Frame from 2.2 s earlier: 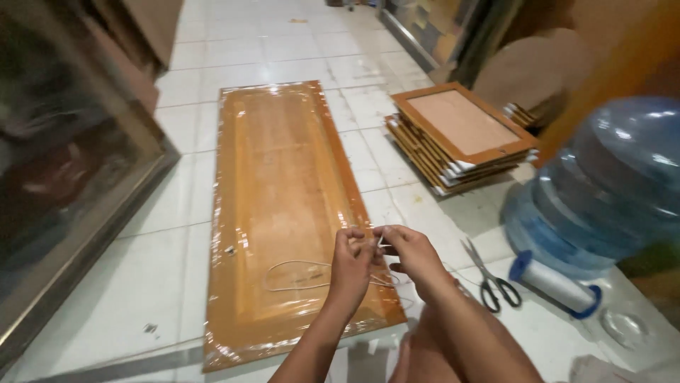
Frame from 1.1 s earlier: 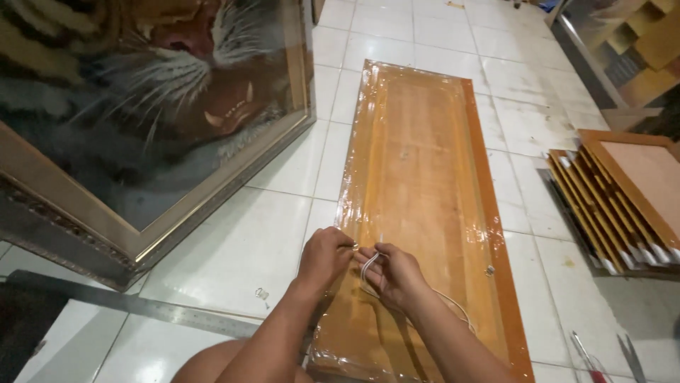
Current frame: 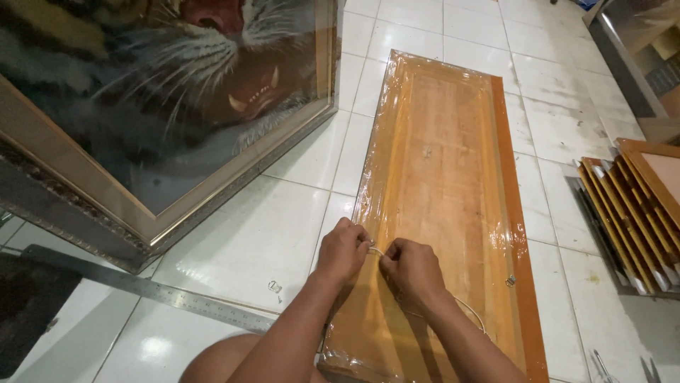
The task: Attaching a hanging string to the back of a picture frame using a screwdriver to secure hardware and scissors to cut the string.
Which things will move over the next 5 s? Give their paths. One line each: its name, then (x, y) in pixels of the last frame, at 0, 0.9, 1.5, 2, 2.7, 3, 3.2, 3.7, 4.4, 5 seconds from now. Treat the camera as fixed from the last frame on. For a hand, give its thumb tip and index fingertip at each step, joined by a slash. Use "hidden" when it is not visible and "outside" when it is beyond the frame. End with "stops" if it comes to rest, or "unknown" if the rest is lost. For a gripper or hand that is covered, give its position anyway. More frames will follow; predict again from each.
white hanging string: (430, 289) (407, 294) (432, 298) (451, 341) (433, 340) (441, 349) (437, 349) (439, 349) (437, 348) (504, 307)
left hand: (365, 247)/(365, 246) (361, 244)/(365, 243) (353, 267)/(364, 271) (416, 355)/(419, 350) (428, 363)/(430, 332) (429, 369)/(441, 323) (429, 372)/(445, 328) (433, 367)/(442, 326) (431, 363)/(445, 321) (416, 327)/(412, 293)
right hand: (383, 264)/(387, 269) (378, 250)/(378, 249) (479, 334)/(476, 342) (493, 346)/(498, 363) (484, 356)/(465, 316) (458, 366)/(446, 324) (445, 367)/(441, 328) (461, 349)/(457, 327) (448, 371)/(444, 332) (607, 341)/(561, 320)

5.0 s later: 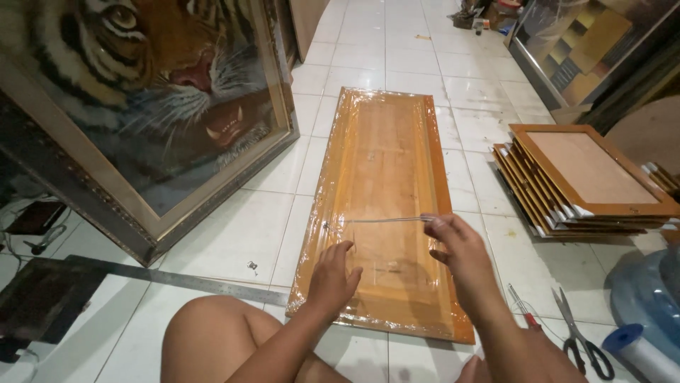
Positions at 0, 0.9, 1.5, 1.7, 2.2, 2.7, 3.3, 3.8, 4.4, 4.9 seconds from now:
white hanging string: (385, 220) (467, 220) (418, 287) (414, 288) (422, 294) (421, 293) (420, 294) (419, 293) (419, 293) (441, 249)
left hand: (358, 270)/(352, 245) (366, 282)/(354, 247) (410, 246)/(407, 243) (434, 247)/(438, 244) (437, 244)/(437, 243) (443, 241)/(441, 238) (442, 240)/(442, 238) (440, 241)/(444, 238) (444, 233)/(455, 238) (467, 189)/(476, 198)
right hand: (439, 223)/(422, 223) (679, 210)/(660, 201) (494, 218)/(498, 215) (470, 237)/(474, 238) (461, 259)/(461, 256) (450, 255)/(453, 259) (450, 253)/(452, 256) (446, 253)/(448, 256) (450, 249)/(451, 252) (489, 200)/(483, 200)

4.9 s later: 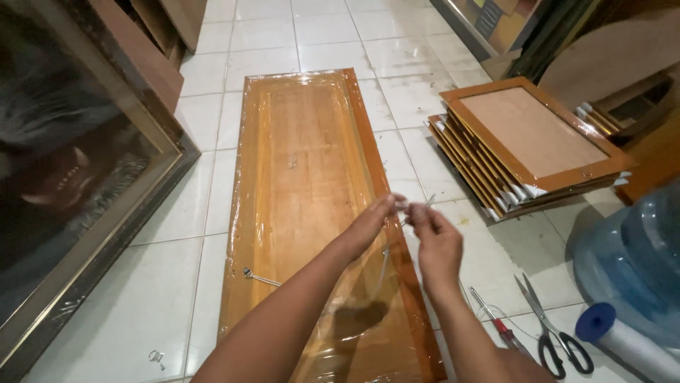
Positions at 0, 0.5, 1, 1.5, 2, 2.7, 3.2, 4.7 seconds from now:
white hanging string: (377, 282) (317, 264) (313, 268) (312, 268) (317, 266) (324, 266) (321, 271) (328, 353)
left hand: (393, 194)/(407, 199) (377, 257)/(386, 242) (376, 258)/(382, 244) (378, 248)/(394, 243) (397, 233)/(392, 231) (401, 252)/(408, 239) (406, 253)/(393, 232) outside/(319, 380)
right hand: (419, 210)/(414, 208) (414, 244)/(420, 243) (396, 281)/(398, 284) (390, 263)/(393, 269) (399, 237)/(400, 236) (415, 256)/(409, 236) (399, 256)/(398, 242) (390, 304)/(385, 295)

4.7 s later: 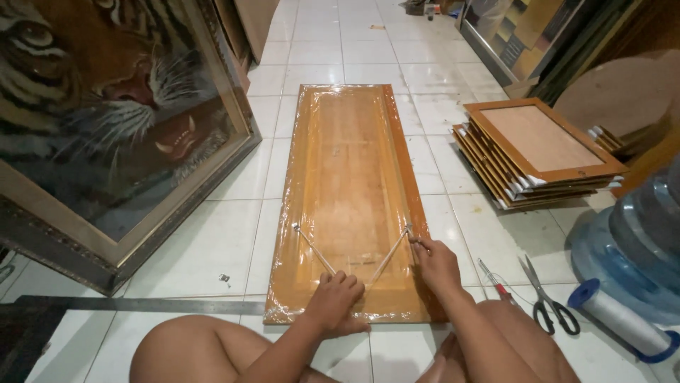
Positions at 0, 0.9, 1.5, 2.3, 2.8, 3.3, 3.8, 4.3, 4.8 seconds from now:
white hanging string: (367, 279) (351, 234) (362, 230) (363, 234) (360, 234) (357, 235) (357, 240) (376, 234) (345, 248)
left hand: (366, 329)/(358, 298) (409, 245)/(408, 235) (411, 227)/(411, 220) (420, 215)/(413, 216) (417, 223)/(413, 218) (419, 234)/(411, 214) (407, 241)/(400, 239) (385, 234)/(376, 244) (391, 212)/(386, 227)
right hand: (418, 246)/(413, 243) (414, 235)/(415, 231) (420, 228)/(413, 224) (424, 230)/(424, 207) (422, 225)/(423, 206) (419, 219)/(416, 209) (435, 207)/(431, 201) (442, 226)/(434, 234) (431, 207)/(421, 210)

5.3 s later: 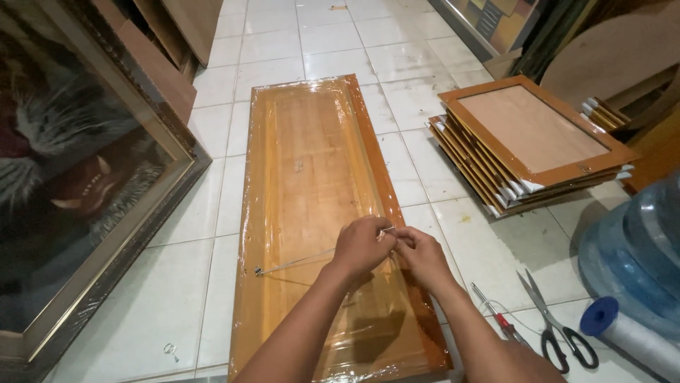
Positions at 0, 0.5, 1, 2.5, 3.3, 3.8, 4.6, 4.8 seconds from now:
white hanging string: (324, 254) (326, 274) (328, 274) (318, 278) (314, 277) (321, 260) (320, 249) (318, 257)
left hand: (388, 238)/(392, 240) (389, 247)/(386, 241) (392, 239)/(385, 237) (378, 247)/(371, 236) (364, 245)/(366, 239) (392, 237)/(391, 232) (383, 244)/(391, 228) (380, 243)/(390, 225)
right hand: (389, 242)/(389, 237) (395, 249)/(391, 240) (402, 248)/(394, 221) (392, 251)/(388, 241) (411, 227)/(411, 230) (389, 248)/(385, 232) (387, 248)/(384, 239) (386, 250)/(382, 242)

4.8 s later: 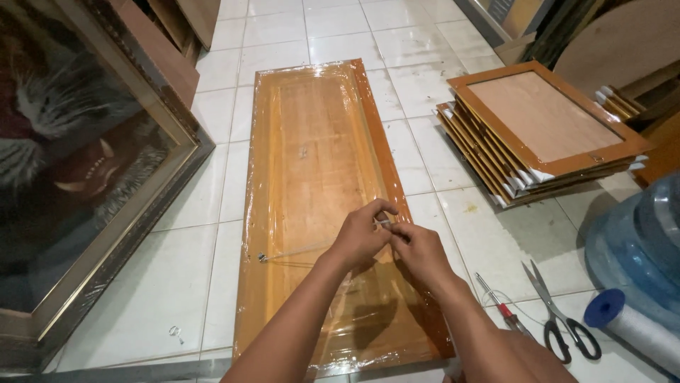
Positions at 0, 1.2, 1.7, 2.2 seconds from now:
white hanging string: (323, 248) (326, 265) (314, 267) (336, 279)
left hand: (385, 235)/(395, 216) (391, 234)/(382, 227) (387, 246)/(374, 238) (252, 272)/(241, 263)
right hand: (392, 242)/(387, 234) (398, 238)/(410, 211) (412, 234)/(416, 221) (417, 241)/(422, 230)

